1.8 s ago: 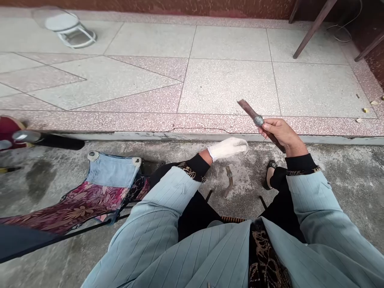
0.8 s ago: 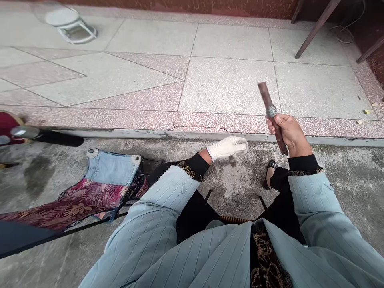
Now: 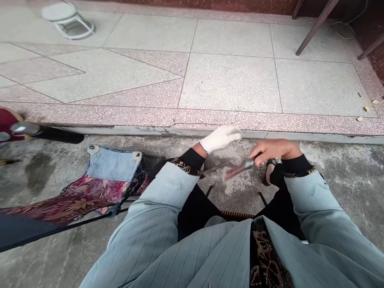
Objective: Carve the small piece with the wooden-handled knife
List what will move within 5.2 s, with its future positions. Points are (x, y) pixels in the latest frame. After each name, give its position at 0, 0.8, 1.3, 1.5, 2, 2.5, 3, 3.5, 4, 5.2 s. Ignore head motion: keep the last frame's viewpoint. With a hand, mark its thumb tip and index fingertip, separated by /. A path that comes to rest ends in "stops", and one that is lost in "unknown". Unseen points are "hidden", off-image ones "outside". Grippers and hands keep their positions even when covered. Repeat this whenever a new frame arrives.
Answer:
wooden-handled tool with wire wrapping: (251, 163) (254, 157) (266, 119) (262, 125) (252, 141) (260, 126) (264, 138) (262, 134) (271, 117) (276, 114)
small curved wooden piece: (217, 166) (231, 162) (236, 164) (235, 161) (229, 155) (232, 164) (227, 171) (226, 167) (221, 154) (226, 178)
left hand: (242, 138)/(240, 141) (243, 135)/(241, 140) (249, 147)/(245, 151) (248, 149)/(245, 152) (243, 134)/(241, 139) (249, 151)/(244, 155) (241, 132)/(239, 138) (250, 152)/(245, 156) (242, 134)/(241, 141) (244, 137)/(242, 143)
right hand: (256, 163)/(256, 164) (259, 158)/(261, 159) (266, 124)/(266, 126) (263, 128)/(264, 131) (254, 147)/(253, 148) (260, 129)/(262, 131) (262, 144)/(263, 144) (261, 137)/(263, 138) (269, 123)/(268, 128) (274, 120)/(270, 124)

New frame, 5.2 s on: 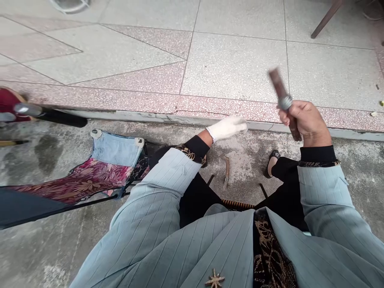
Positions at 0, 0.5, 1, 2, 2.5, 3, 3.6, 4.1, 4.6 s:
wooden-handled tool with wire wrapping: (286, 104) (267, 134) (270, 124) (259, 145) (278, 105) (285, 102) (294, 97) (268, 144) (287, 101)
left hand: (248, 128)/(245, 134) (252, 143)/(246, 147) (247, 129)/(245, 134) (244, 123)/(242, 126) (261, 139)/(257, 149) (246, 123)/(242, 131) (262, 137)/(254, 144) (254, 127)/(247, 135) (259, 135)/(253, 143)
right hand: (283, 111)/(277, 115) (270, 135)/(274, 138) (270, 127)/(268, 131) (263, 148)/(266, 150) (279, 111)/(278, 115) unknown

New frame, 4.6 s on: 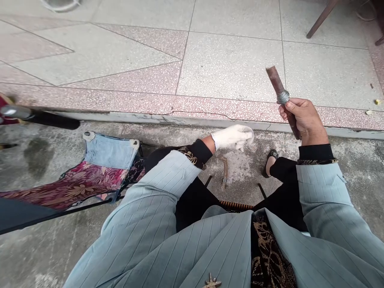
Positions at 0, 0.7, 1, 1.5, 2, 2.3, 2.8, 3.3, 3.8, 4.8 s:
wooden-handled tool with wire wrapping: (284, 100) (284, 100) (284, 101) (290, 97) (265, 144) (275, 123) (288, 98) (265, 132) (269, 119) (260, 146)
left hand: (256, 135)/(250, 143) (250, 129)/(246, 135) (255, 130)/(251, 140) (262, 134)/(260, 143) (250, 125)/(246, 133) (252, 126)/(249, 135) (256, 130)/(253, 138) (247, 124)/(247, 125) (247, 129)/(244, 135) (252, 138)/(247, 141)

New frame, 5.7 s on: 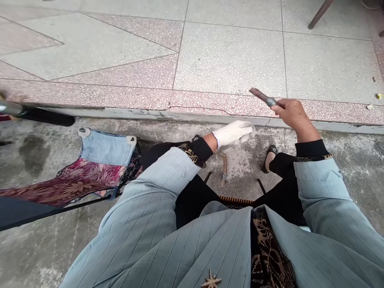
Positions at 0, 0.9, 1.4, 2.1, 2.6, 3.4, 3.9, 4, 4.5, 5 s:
wooden-handled tool with wire wrapping: (273, 103) (277, 103) (274, 103) (281, 99) (289, 93) (295, 91) (276, 106) (271, 115) (269, 140) (274, 135)
small curved wooden piece: (225, 165) (233, 159) (232, 155) (223, 151) (228, 152) (227, 150) (232, 151) (233, 153) (229, 149) (234, 154)
left hand: (255, 129)/(254, 137) (252, 124)/(253, 131) (255, 133)/(253, 140) (253, 124)/(253, 131) (253, 118)/(254, 123) (261, 116)/(264, 118) (260, 118)/(263, 120) (259, 119)/(261, 122) (260, 126)/(263, 128) (265, 126)/(265, 128)
right hand: (270, 109)/(275, 115) (276, 106)/(276, 114) (271, 106)/(274, 111) (283, 101)/(282, 112) (290, 92)/(287, 103) (293, 85)/(291, 100) (274, 109)/(276, 115) (271, 119)/(274, 123) (273, 146)/(269, 148) (278, 139)/(266, 138)

